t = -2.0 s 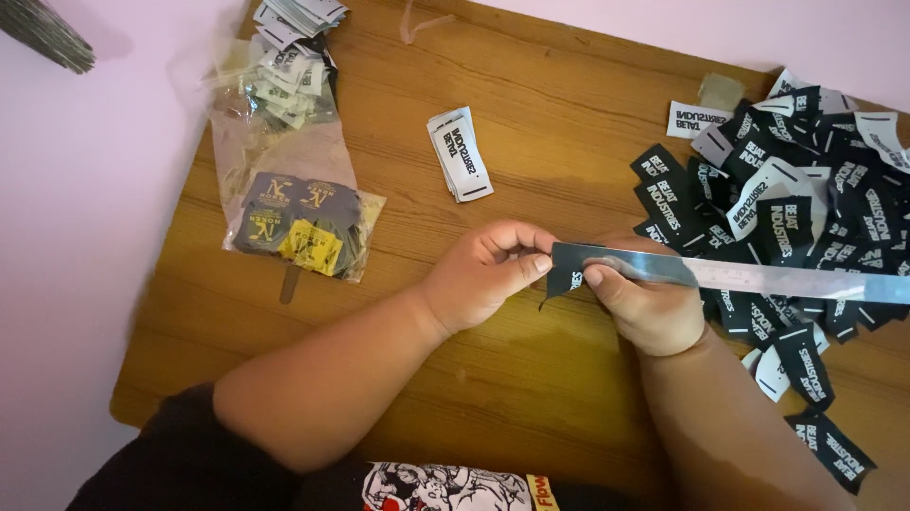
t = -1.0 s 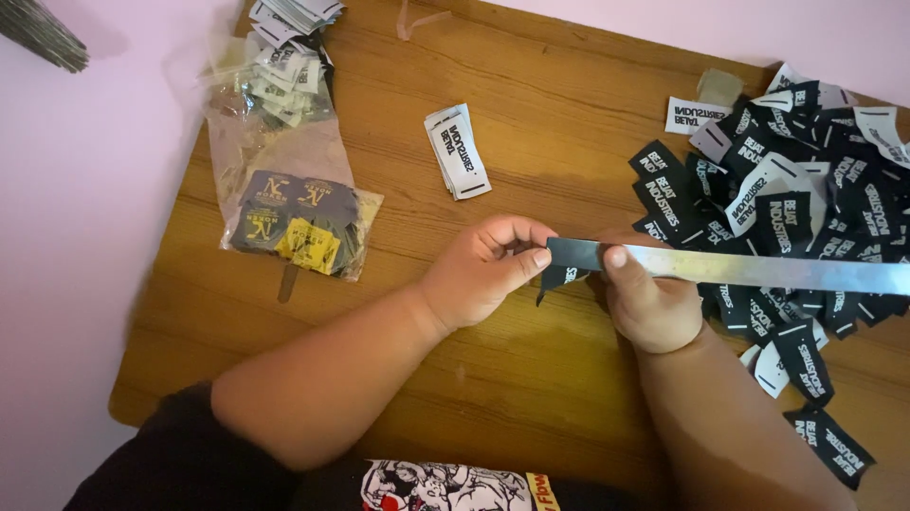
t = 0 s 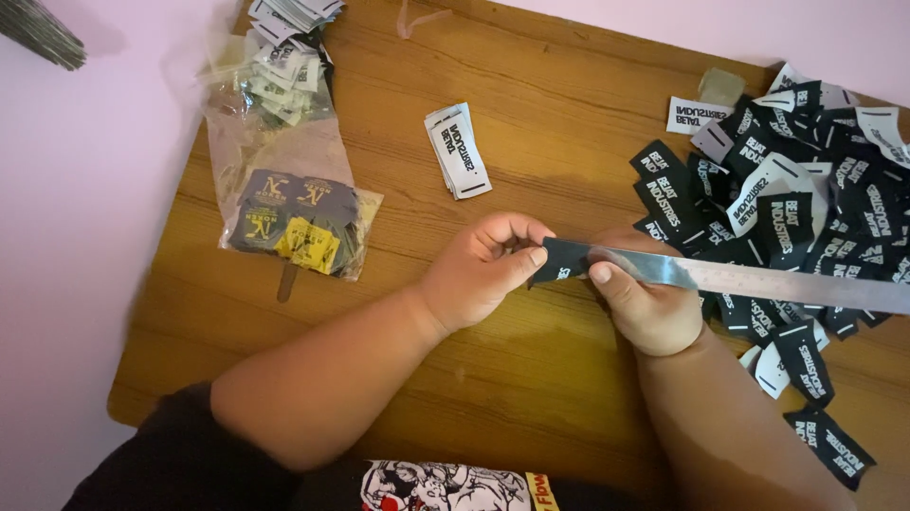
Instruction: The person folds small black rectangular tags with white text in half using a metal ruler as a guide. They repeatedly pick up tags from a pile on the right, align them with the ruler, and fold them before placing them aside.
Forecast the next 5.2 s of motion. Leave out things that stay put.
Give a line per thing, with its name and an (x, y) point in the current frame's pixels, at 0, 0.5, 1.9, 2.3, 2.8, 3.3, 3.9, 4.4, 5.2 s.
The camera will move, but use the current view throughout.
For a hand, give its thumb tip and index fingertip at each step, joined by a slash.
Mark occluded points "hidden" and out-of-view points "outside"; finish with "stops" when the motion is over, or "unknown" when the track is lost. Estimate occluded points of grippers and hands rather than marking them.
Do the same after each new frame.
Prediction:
metal ruler: (739, 280) (739, 279) (737, 268) (735, 264) stops
black fabric tag with white text: (560, 265) (556, 271) (557, 258) (570, 252) stops
left hand: (543, 256)/(547, 240) (544, 257)/(550, 243) (546, 257)/(530, 238) (541, 243)/(533, 234) (540, 241)/(533, 232) (540, 238)/(535, 227) (533, 231)/(528, 223) stops
right hand: (590, 265)/(582, 273) (588, 262)/(586, 276) (578, 262)/(588, 255) (607, 249)/(609, 235) (602, 253)/(617, 236) (604, 255)/(624, 237) (616, 256)/(626, 236) stops

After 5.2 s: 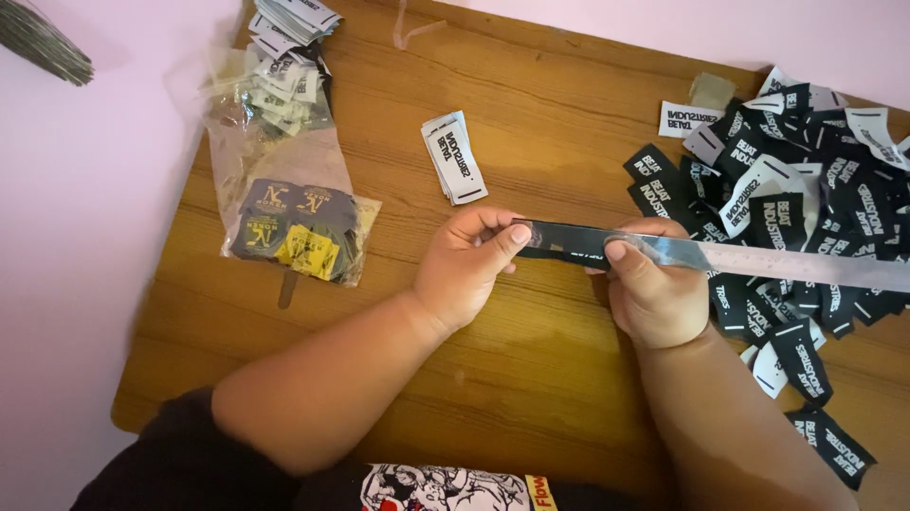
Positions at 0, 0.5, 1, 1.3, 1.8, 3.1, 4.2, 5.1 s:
metal ruler: (725, 257) (727, 254) (763, 239) (741, 258) (746, 282) (745, 280) (743, 272) (740, 269)
black fabric tag with white text: (567, 248) (566, 253) (564, 275) (546, 266) (549, 269) (553, 278) (549, 282) (540, 257)
left hand: (525, 231)/(520, 225) (524, 235)/(519, 229) (556, 288)/(564, 259) (547, 262)/(547, 242) (540, 260)/(543, 245) (542, 259)/(544, 236) (537, 260)/(539, 244) (539, 260)/(530, 245)
right hand: (608, 256)/(616, 239) (612, 252)/(622, 232) (583, 280)/(576, 242) (602, 262)/(607, 226) (578, 259)/(577, 254) (581, 262)/(581, 275) (576, 262)/(575, 256) (569, 264)/(569, 232)

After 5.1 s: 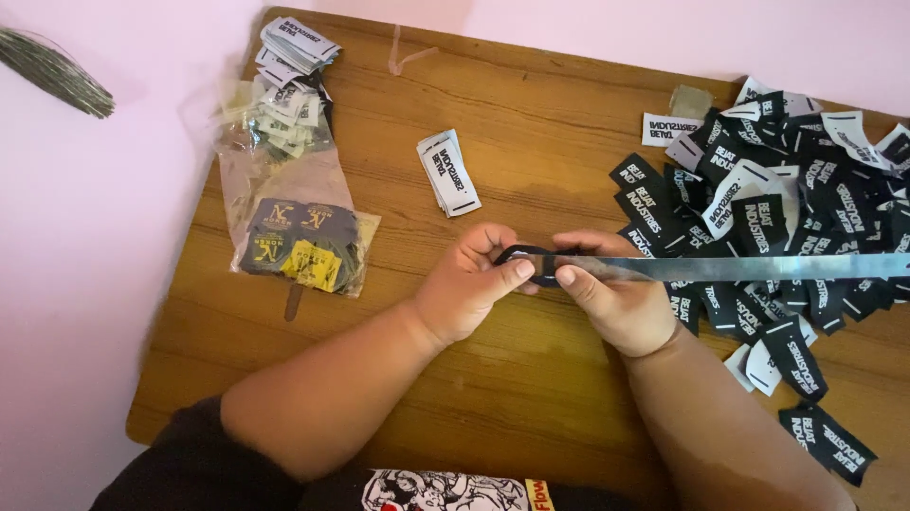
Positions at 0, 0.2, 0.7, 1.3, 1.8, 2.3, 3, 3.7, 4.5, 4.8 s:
metal ruler: (719, 267) (713, 262) (725, 260) (692, 265) (708, 270) (712, 267) (706, 264) (654, 263) stops
black fabric tag with white text: (532, 263) (532, 255) (542, 262) (544, 247) (551, 267) (551, 267) (544, 260) (523, 276) (546, 258) (544, 258)
left hand: (530, 266)/(522, 252) (524, 264)/(511, 250) (535, 256)/(532, 250) (524, 259)/(522, 250) (528, 255)/(530, 253) (528, 255)/(519, 258) (518, 246)/(505, 257) (540, 275)/(535, 259) (518, 243)/(512, 245) (517, 243)/(512, 242)
right hand: (558, 268)/(558, 238) (551, 269)/(551, 226) (568, 255)/(581, 240) (592, 256)/(561, 214) (577, 258)/(585, 238) (574, 256)/(581, 240) (577, 253)/(570, 256) (577, 281)/(553, 214) (583, 250)/(587, 246) (586, 251)/(591, 248)

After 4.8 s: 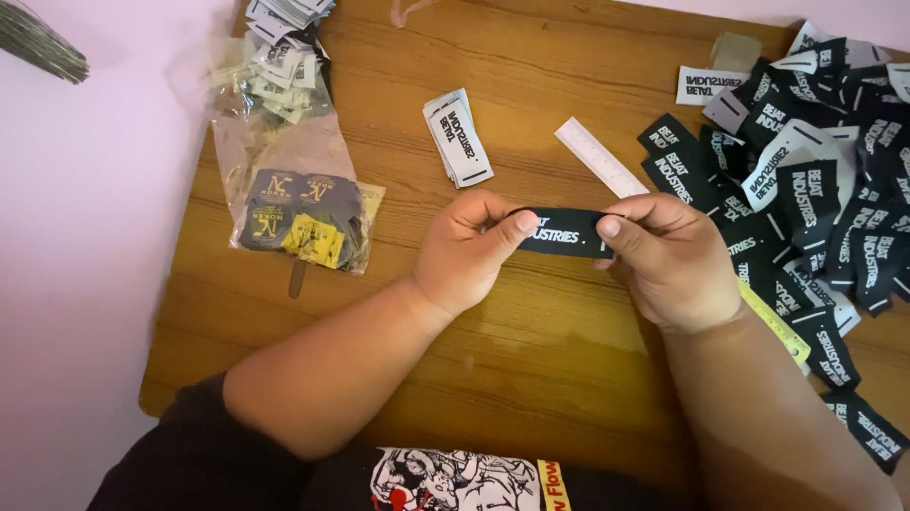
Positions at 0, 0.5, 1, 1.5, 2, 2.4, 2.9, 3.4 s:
metal ruler: (682, 238) (682, 238) (682, 238) (682, 238) (682, 238) (690, 247) (674, 244) (691, 211)
black fabric tag with white text: (560, 233) (555, 225) (563, 242) (571, 234) (457, 135) (417, 115) (392, 108) (357, 86)
left hand: (530, 216)/(525, 215) (565, 261)/(569, 209) (530, 218)/(547, 208) (528, 217)/(544, 205) (492, 191)/(485, 144) (436, 159)/(426, 132) (406, 131)/(408, 141) (369, 99)/(368, 100)
right hand: (607, 225)/(613, 222) (585, 245)/(552, 240) (590, 227)/(578, 212) (605, 222)/(608, 213) (854, 166)/(873, 203) (692, 279)/(701, 247) (677, 266)/(699, 251) (710, 252)/(727, 226)

